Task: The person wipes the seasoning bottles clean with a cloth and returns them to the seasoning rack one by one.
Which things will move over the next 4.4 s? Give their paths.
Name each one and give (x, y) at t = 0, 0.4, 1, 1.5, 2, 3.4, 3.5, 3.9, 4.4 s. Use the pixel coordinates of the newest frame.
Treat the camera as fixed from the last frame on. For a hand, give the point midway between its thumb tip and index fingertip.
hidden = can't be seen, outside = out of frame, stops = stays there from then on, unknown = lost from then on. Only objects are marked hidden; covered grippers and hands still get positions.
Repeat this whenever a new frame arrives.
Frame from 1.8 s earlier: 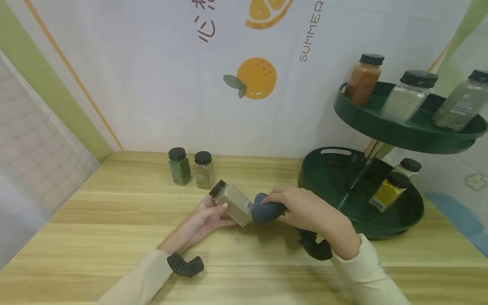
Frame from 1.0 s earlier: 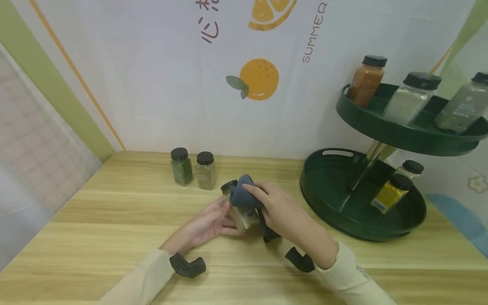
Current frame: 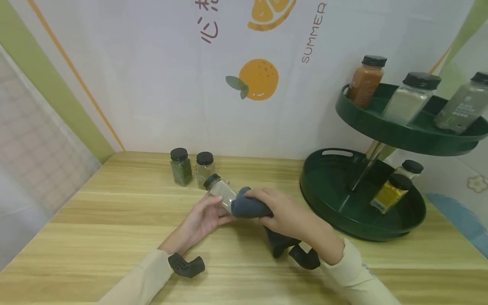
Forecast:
dark blue cloth: (253, 207) (262, 197) (260, 207) (259, 207) (250, 194) (250, 198) (251, 197) (263, 195) (262, 193)
right hand: (247, 208) (259, 195) (251, 184) (253, 186) (248, 196) (250, 201) (252, 201) (265, 194) (260, 191)

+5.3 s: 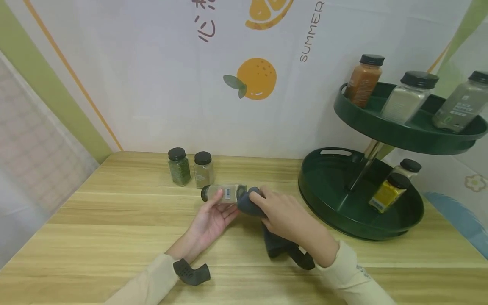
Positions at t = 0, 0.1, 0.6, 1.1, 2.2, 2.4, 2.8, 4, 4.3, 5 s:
dark blue cloth: (253, 206) (253, 206) (265, 191) (252, 199) (250, 197) (253, 197) (265, 187) (262, 194) (263, 184) (252, 194)
right hand: (253, 210) (254, 210) (261, 190) (256, 203) (253, 197) (257, 196) (269, 188) (267, 194) (266, 186) (256, 196)

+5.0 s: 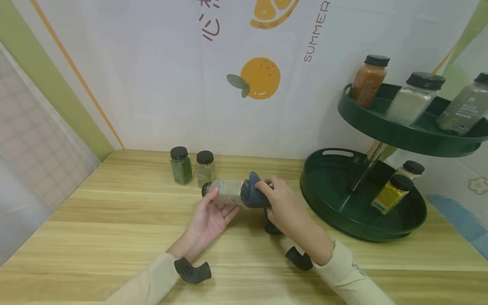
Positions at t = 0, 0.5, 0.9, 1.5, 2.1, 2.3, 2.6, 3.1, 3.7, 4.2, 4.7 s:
beige seasoning bottle with black cap: (226, 191) (227, 189) (228, 192) (230, 189) (239, 194) (233, 191) (238, 204) (243, 207) (242, 202) (245, 203) (245, 206)
dark blue cloth: (255, 194) (262, 185) (254, 193) (262, 199) (269, 187) (272, 188) (269, 186) (258, 186) (275, 176) (262, 185) (272, 186)
left hand: (219, 189) (217, 187) (220, 189) (220, 190) (228, 194) (227, 191) (241, 204) (246, 210) (243, 204) (243, 205) (240, 202)
right hand: (259, 196) (269, 187) (258, 192) (266, 198) (274, 183) (273, 176) (268, 177) (260, 188) (277, 178) (265, 188) (277, 187)

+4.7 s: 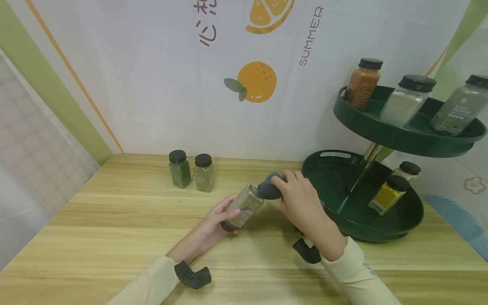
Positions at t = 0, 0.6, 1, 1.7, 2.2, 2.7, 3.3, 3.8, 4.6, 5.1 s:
beige seasoning bottle with black cap: (243, 208) (245, 211) (237, 198) (237, 198) (229, 192) (228, 190) (231, 208) (243, 191) (307, 166) (320, 171)
dark blue cloth: (269, 188) (262, 185) (260, 185) (255, 190) (270, 189) (265, 204) (268, 210) (288, 204) stops
left hand: (238, 204) (238, 209) (226, 196) (227, 198) (218, 196) (215, 194) (225, 194) (240, 184) (305, 163) (321, 170)
right hand: (275, 189) (268, 186) (268, 186) (261, 187) (266, 190) (264, 185) (276, 188) (309, 198) (310, 202) (319, 198)

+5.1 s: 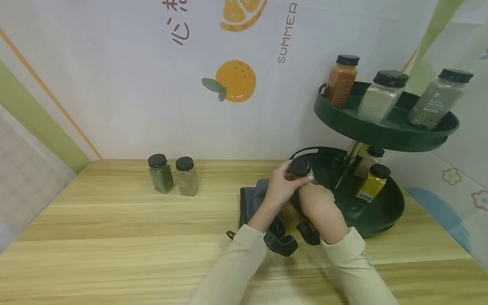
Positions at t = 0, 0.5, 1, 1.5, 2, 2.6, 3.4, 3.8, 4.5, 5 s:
beige seasoning bottle with black cap: (300, 170) (300, 177) (308, 181) stops
dark blue cloth: (254, 202) (254, 202) (254, 202) (254, 202) (254, 202) (254, 202) (251, 215) (248, 216) (244, 203) (230, 190)
brown seasoning bottle with black cap: (186, 176) (186, 176) (186, 176) (186, 176) (186, 176) (186, 176) (186, 175) (187, 180) (207, 190) (231, 215)
left hand: (303, 169) (298, 178) (302, 183) (294, 172) (253, 156) (169, 166) (177, 175) (183, 182) (209, 188) (234, 212)
right hand: (302, 197) (310, 203) (310, 204) (310, 203) (311, 201) (313, 206) (261, 194) (260, 195) (258, 184) (245, 185)

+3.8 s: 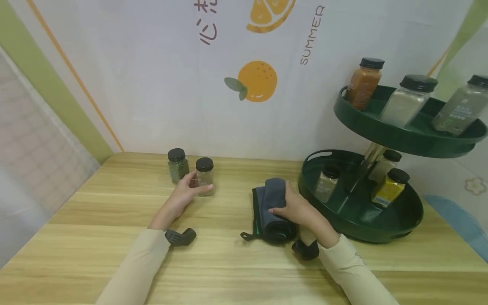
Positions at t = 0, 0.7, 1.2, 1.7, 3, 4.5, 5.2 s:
dark blue cloth: (273, 211) (275, 197) (263, 183) (263, 186) (256, 187) (260, 189) (252, 191)
brown seasoning bottle with black cap: (204, 176) (224, 187) (247, 212) (247, 213) (246, 215) stops
left hand: (201, 178) (226, 184) (250, 209) (249, 213) (248, 215) (247, 207) (248, 206)
right hand: (276, 194) (275, 182) (263, 183) (263, 188) (254, 189) (261, 189) (257, 189)

